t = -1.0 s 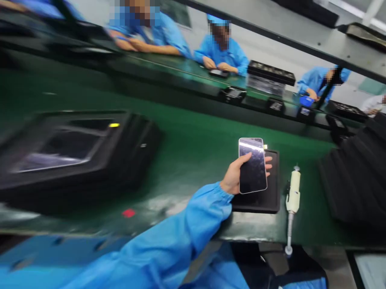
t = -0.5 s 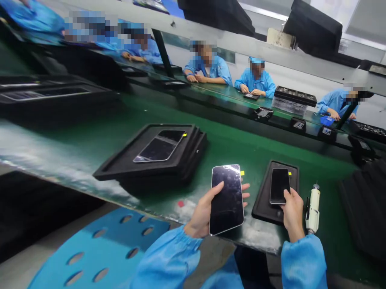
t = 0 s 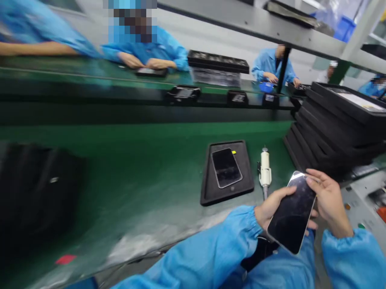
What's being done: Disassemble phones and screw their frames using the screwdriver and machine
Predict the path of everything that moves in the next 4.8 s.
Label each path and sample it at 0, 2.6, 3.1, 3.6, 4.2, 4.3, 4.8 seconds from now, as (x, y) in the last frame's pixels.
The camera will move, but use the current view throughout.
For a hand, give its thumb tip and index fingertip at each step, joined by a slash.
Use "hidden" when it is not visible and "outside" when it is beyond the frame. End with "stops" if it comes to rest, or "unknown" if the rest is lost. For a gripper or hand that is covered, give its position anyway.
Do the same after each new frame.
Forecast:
smartphone with yellow tab: (293, 212) outside outside hidden hidden hidden hidden
right hand: (307, 179)/(307, 172) (374, 246)/(373, 258) (378, 251)/(376, 264) unknown

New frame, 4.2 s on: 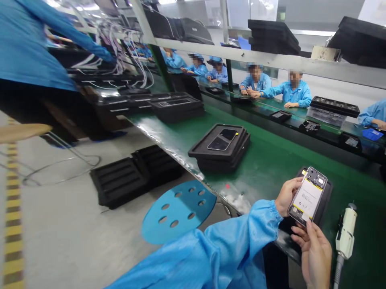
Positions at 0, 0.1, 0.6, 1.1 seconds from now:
smartphone with yellow tab: (308, 197) (307, 196) (307, 196) (319, 199)
black foam tray: (311, 205) (311, 205) (311, 205) (302, 205)
left hand: (304, 186)/(311, 181) (303, 185)/(311, 181) (304, 185)/(311, 182) (296, 185)/(294, 175)
right hand: (308, 222)/(305, 222) (307, 222)/(305, 221) (306, 222)/(304, 216) (320, 212)/(322, 210)

